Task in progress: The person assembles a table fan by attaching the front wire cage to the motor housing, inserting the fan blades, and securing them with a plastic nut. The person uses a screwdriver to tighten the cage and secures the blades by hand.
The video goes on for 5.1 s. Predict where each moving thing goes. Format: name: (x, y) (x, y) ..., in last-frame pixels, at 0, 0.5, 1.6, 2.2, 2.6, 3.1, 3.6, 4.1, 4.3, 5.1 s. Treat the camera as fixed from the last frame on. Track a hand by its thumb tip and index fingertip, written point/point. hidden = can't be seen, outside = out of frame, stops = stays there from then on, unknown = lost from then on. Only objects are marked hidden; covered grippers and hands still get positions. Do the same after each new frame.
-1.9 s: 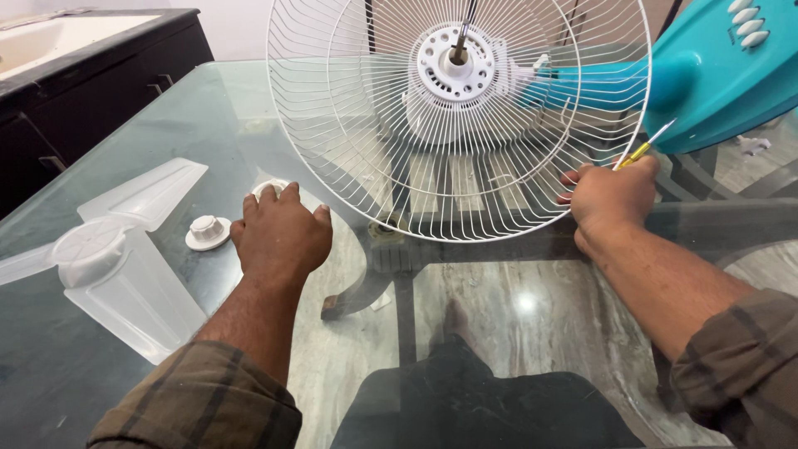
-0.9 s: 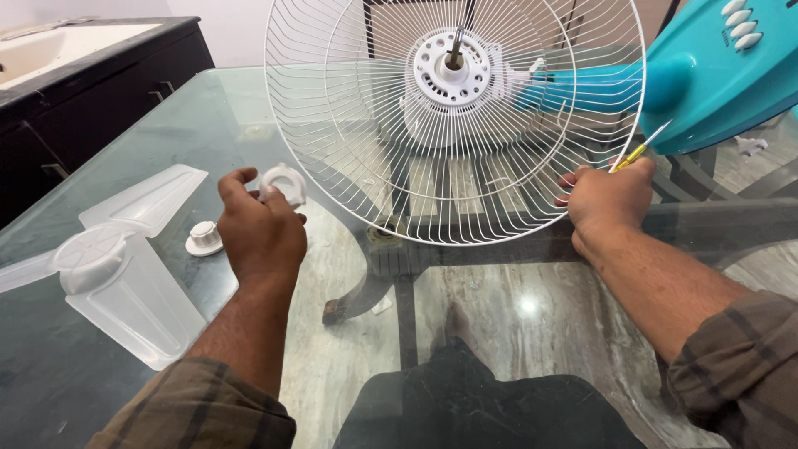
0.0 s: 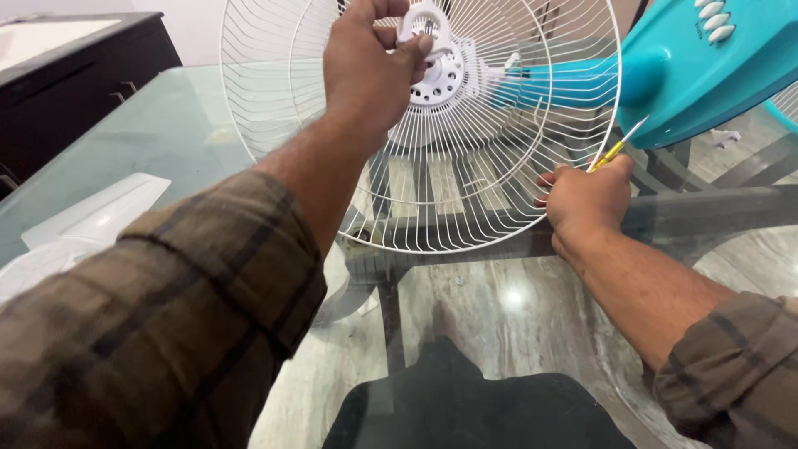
white plastic ring nut: (425, 30) (427, 53) stops
left hand: (424, 35)/(410, 12) (432, 72)/(411, 33) (435, 80)/(413, 39) (433, 82)/(411, 33) (433, 81)/(413, 36) (436, 77)/(412, 35) (422, 84)/(416, 29) (439, 83)/(421, 36) (435, 88)/(420, 38) (437, 79)/outside

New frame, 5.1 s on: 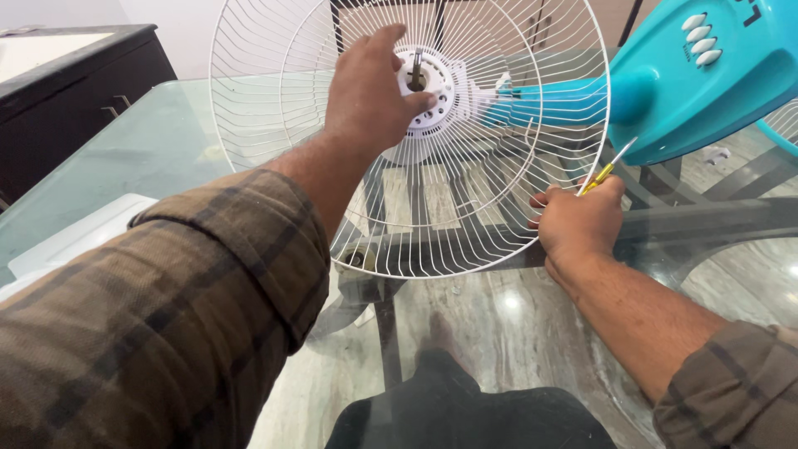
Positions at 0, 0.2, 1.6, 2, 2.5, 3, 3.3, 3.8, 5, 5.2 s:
yellow-handled screwdriver: (607, 170) (607, 172) (607, 169) (602, 172) (604, 170) (607, 168) (605, 168) (610, 169) (587, 204) (589, 204)
left hand: (427, 106)/(397, 28) (421, 117)/(397, 0) (378, 85)/(338, 34) (358, 98)/(309, 33) (349, 68)/(316, 48) (343, 87)/(322, 58) (319, 138)/(270, 91) (318, 193)/(275, 175) (279, 186)/(289, 190) (277, 185)/(288, 190)
right hand: (553, 190)/(578, 182) (553, 191)/(578, 182) (551, 189)/(576, 182) (550, 191)/(575, 183) (550, 190)/(575, 182) (554, 189)/(578, 180) (554, 186)/(579, 178) (553, 184)/(581, 175) (584, 210)/(597, 204) (598, 196)/(614, 187)

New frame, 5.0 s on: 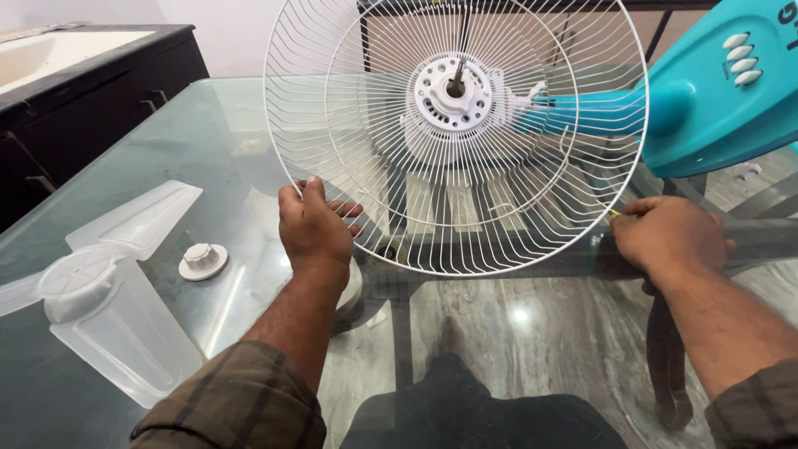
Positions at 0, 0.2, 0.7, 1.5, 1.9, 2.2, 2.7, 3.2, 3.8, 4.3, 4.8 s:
right hand: (614, 219)/(627, 214) (630, 207)/(646, 198) (521, 178)/(519, 133) (486, 172)/(463, 143) (493, 168)/(478, 148) (487, 157)/(482, 132) (487, 161)/(469, 120) (496, 166)/(461, 141) (470, 177)/(455, 164) (476, 197)/(446, 176) (492, 156)/(476, 140)

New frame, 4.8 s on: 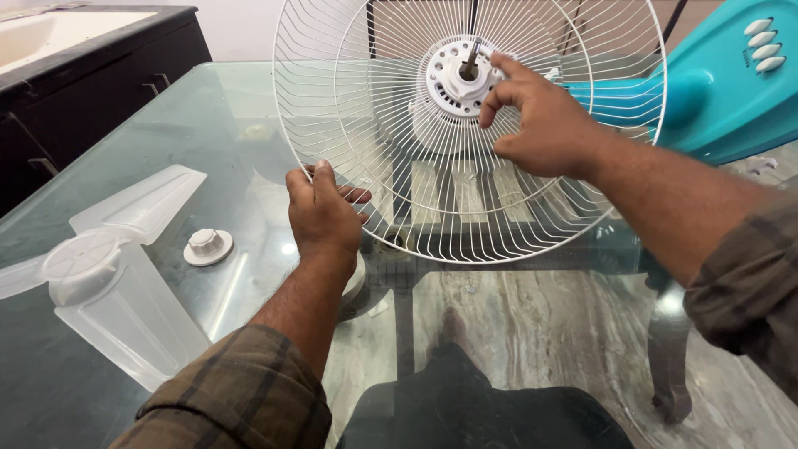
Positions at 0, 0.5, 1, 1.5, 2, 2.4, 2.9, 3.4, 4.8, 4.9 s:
yellow-handled screwdriver: hidden (635, 208) (635, 208) (635, 208) (635, 208) hidden hidden hidden (629, 229) (630, 233)
turquoise table fan body: (681, 97) (681, 97) (681, 97) (681, 97) (681, 97) (681, 97) (681, 97) (681, 97) (681, 97) (697, 96)
right hand: (505, 147)/(490, 130) (465, 208)/(438, 191) (503, 146)/(494, 126) (480, 166)/(471, 138) (483, 184)/(466, 166) (506, 150)/(495, 133) (487, 174)/(482, 153) (484, 196)/(470, 170) (611, 178)/(599, 173) (612, 182)/(600, 173)

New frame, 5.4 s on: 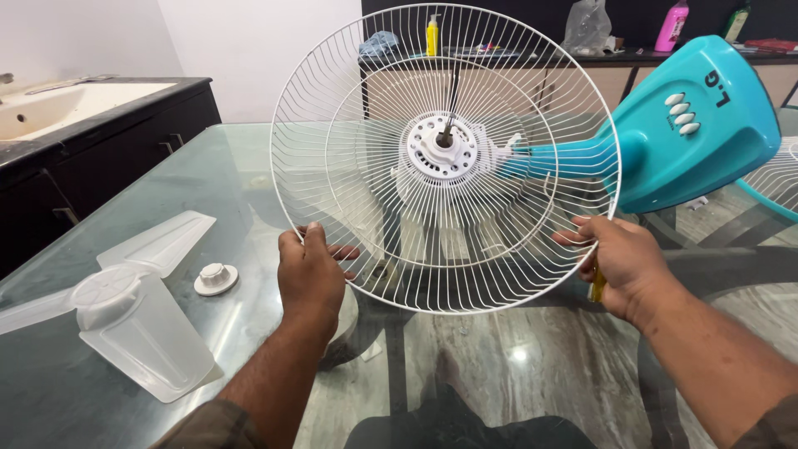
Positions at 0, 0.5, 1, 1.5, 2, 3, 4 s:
yellow-handled screwdriver: (597, 279) (589, 289) (655, 189) (519, 189) (506, 177) (501, 171) (498, 172)
left hand: (312, 225)/(319, 229) (330, 240)/(314, 236) (337, 225)/(288, 204) (457, 177)/(418, 145) (462, 170)/(419, 149) (430, 166)/(417, 133) (462, 167)/(422, 145)
right hand: (584, 224)/(571, 222) (571, 235)/(573, 236) (598, 191)/(630, 189) (479, 192)/(485, 161) (467, 183)/(474, 146) (467, 195)/(482, 149) (468, 196)/(482, 155)

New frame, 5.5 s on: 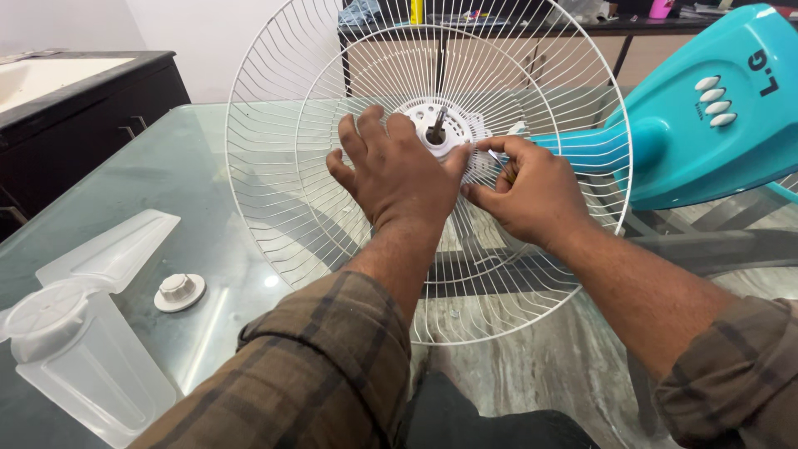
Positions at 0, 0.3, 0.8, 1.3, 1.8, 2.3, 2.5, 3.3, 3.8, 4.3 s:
left hand: (464, 154)/(398, 130) (458, 152)/(404, 129) (460, 149)/(407, 131) (451, 164)/(425, 131) (437, 172)/(438, 85) (434, 165)/(408, 127) (428, 166)/(412, 129) (474, 167)/(412, 130) (456, 152)/(415, 118) (440, 161)/(402, 48)

